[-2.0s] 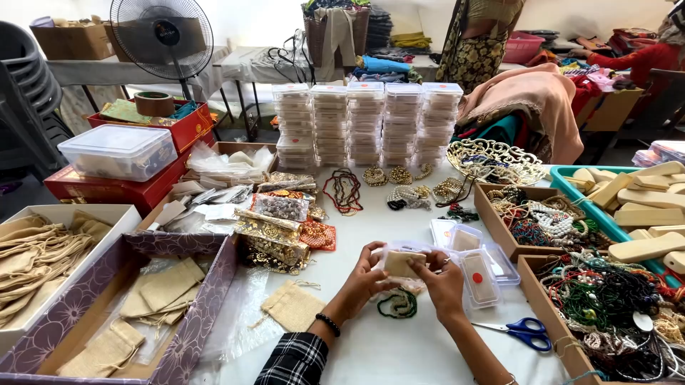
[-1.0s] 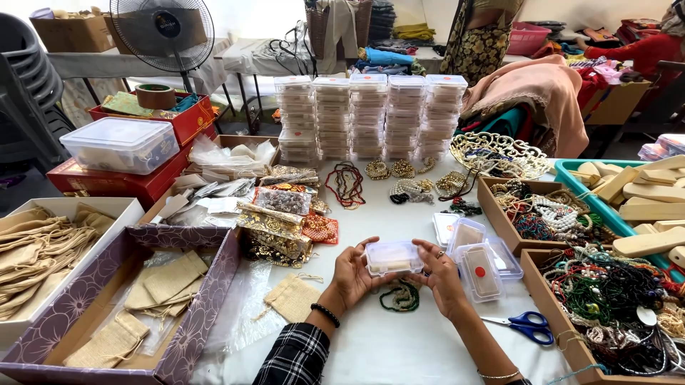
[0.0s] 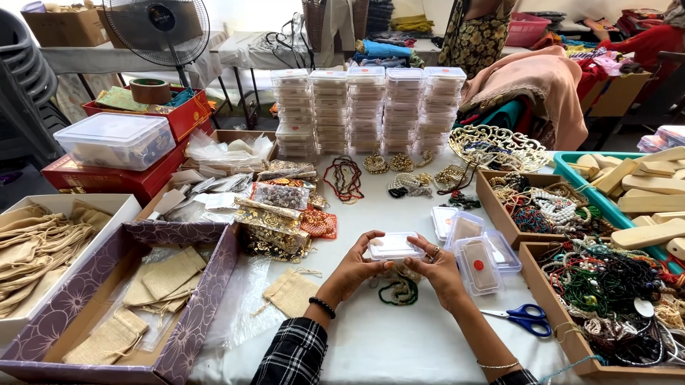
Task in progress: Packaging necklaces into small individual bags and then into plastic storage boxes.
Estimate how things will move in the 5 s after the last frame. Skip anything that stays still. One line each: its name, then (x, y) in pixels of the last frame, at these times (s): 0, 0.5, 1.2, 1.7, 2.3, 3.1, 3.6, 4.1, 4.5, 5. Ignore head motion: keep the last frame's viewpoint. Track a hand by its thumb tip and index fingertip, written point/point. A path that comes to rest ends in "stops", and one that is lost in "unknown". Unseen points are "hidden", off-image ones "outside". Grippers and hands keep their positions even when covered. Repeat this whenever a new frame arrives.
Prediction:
small clear plastic box: (395, 247) (394, 248) (403, 244) (417, 229) (443, 223) (436, 227) stops
folded beige cloth pouch: (394, 250) (393, 250) (403, 246) (415, 229) hidden hidden hidden hidden hidden hidden
cream bead necklace: hidden hidden (394, 268) (394, 268) (394, 268) (387, 263) (381, 245) (402, 267) (386, 235) (383, 237)
left hand: (390, 265)/(382, 234) (392, 268)/(384, 237) (388, 259)/(371, 221) (364, 244)/(358, 220) (400, 286)/(398, 255) (387, 251)/(389, 238) (344, 230)/(348, 203) (388, 271)/(391, 252) (354, 232)/(374, 249) (332, 228)/(352, 235)
right hand: (406, 261)/(407, 239) (406, 262)/(408, 240) (409, 255)/(418, 237) (415, 250)/(424, 230) (421, 256)/(430, 241) (403, 256)/(399, 254) (406, 260)/(409, 221) (455, 239)/(452, 253) (422, 246)/(416, 235) (423, 237)/(406, 252)

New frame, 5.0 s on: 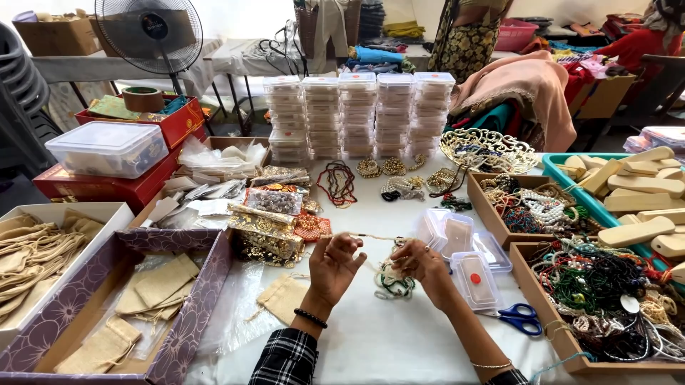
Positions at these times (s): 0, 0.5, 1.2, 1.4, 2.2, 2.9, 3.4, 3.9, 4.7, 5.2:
cream bead necklace: (378, 240) (398, 263) (369, 264) (366, 264) (373, 304) (358, 271) (372, 262) (385, 262) stops
left hand: (327, 232)/(347, 239) (391, 276)/(397, 265) (365, 249)/(377, 238) (358, 245)/(369, 235) (376, 317)/(403, 310) (342, 241)/(346, 259) (350, 242)/(368, 233) (362, 256)/(376, 265) (385, 267)/(388, 268) (386, 270)/(382, 274)
right hand: (418, 240)/(401, 255) (423, 253)/(406, 240) (379, 277)/(372, 281) (383, 274)/(379, 275) (383, 287)/(368, 280) (424, 249)/(418, 253) (401, 260)/(392, 261) (406, 248)/(397, 250) (386, 270)/(383, 272) (390, 265)/(392, 261)

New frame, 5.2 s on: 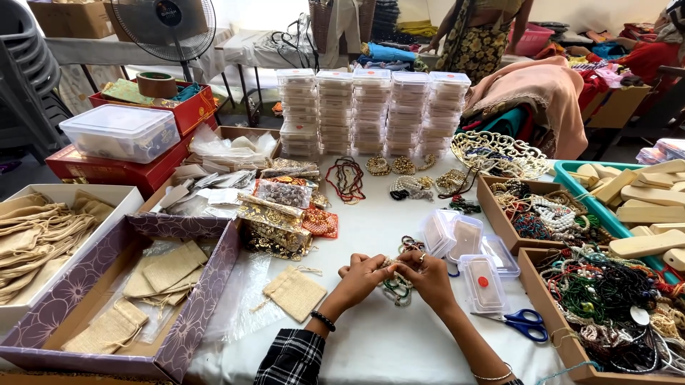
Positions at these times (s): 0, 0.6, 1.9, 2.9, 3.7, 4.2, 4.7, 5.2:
cream bead necklace: (393, 264) (380, 249) (390, 263) (393, 262) (402, 263) stops
beige drawstring pouch: (295, 293) (295, 293) (295, 293) (295, 293) (295, 293) (295, 293) (314, 286) (336, 300)
left hand: (393, 270)/(388, 273) (373, 241)/(384, 231) (358, 230)/(403, 258) (391, 258)/(392, 273) (297, 242)/(277, 221) (298, 255)/(250, 224) (308, 270)/(272, 256) (331, 268)/(330, 267)
right hand: (397, 265)/(398, 261) (394, 268)/(398, 260) (399, 262)/(388, 242) (396, 266)/(395, 258) (399, 265)/(399, 256) stops

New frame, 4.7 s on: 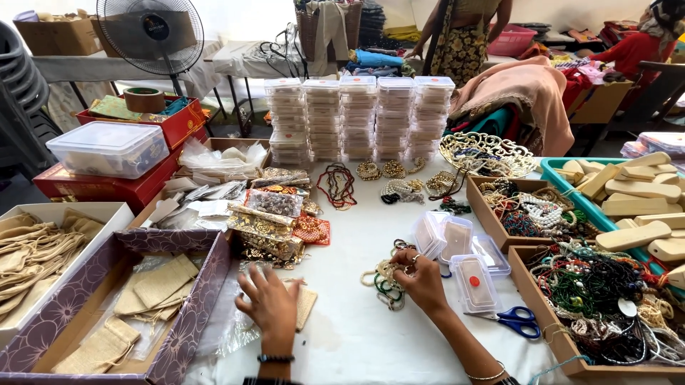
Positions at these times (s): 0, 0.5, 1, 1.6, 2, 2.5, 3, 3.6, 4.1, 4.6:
cream bead necklace: (398, 268) (398, 269) (398, 272) (396, 276) (396, 275) (389, 275) (388, 275) (389, 277) stops
beige drawstring pouch: (301, 306) (317, 322) (373, 254) (367, 257) (354, 257) (361, 270) (373, 275) stops
left hand: (302, 282)/(265, 270) (325, 280)/(324, 279) (355, 254)/(351, 245) (364, 269)/(358, 264) (339, 281)/(356, 265) (364, 278)/(360, 274) (375, 276)/(372, 273) (382, 281)/(376, 280) (377, 276)/(371, 278) (377, 276)/(372, 276)
right hand: (395, 270)/(394, 261) (399, 271)/(396, 262) (400, 273)/(395, 264) (398, 276)/(393, 273) (399, 275)/(392, 271) (391, 278)/(381, 261) (397, 272)/(389, 260) (392, 277)/(388, 262) (393, 290)/(383, 278) (391, 277)/(387, 270)

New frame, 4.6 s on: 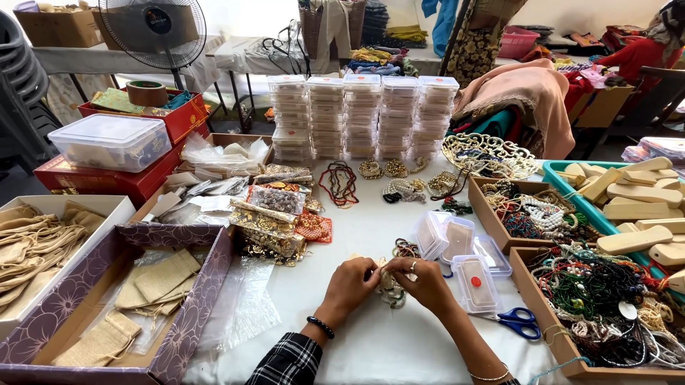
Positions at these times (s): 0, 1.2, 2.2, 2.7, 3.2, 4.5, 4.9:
left hand: (379, 271)/(374, 272) (390, 281)/(393, 275) (366, 270)/(367, 263) (374, 262)/(373, 259) (372, 262)/(373, 257) (376, 261)/(377, 260) (392, 281)/(391, 274)
right hand: (393, 273)/(390, 266) (389, 280)/(384, 264) (376, 299)/(374, 260) (386, 274)/(383, 263) (386, 272)/(384, 261) (388, 269)/(389, 263) (390, 279)/(391, 267)

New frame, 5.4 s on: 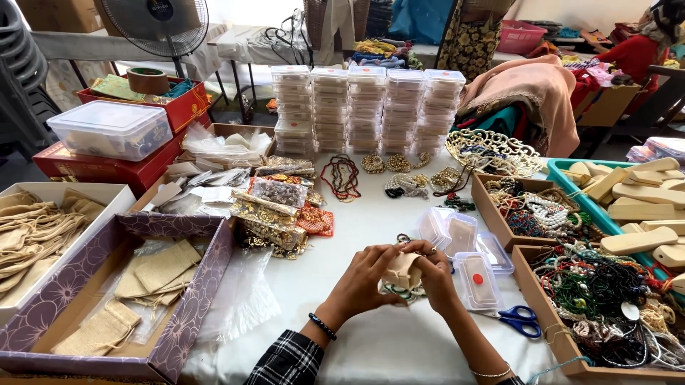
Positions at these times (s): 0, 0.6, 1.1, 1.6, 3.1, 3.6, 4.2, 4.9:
beige drawstring pouch: (400, 271) (378, 272) (371, 275) (376, 279) (388, 274) (386, 275) (386, 274) (386, 268)
left hand: (404, 303)/(400, 247) (375, 250)/(380, 267) (368, 246)/(378, 261) (373, 250)/(380, 267) (376, 264)/(381, 266) (381, 265)/(381, 266) (381, 262)/(367, 250) (375, 261)/(389, 260)
right hand: (416, 259)/(408, 251) (387, 269)/(389, 245) (387, 277)/(381, 269) (381, 273)/(384, 267) (391, 263)/(397, 261) (388, 269)/(390, 262) (391, 267)/(395, 261) (387, 277)/(394, 270)

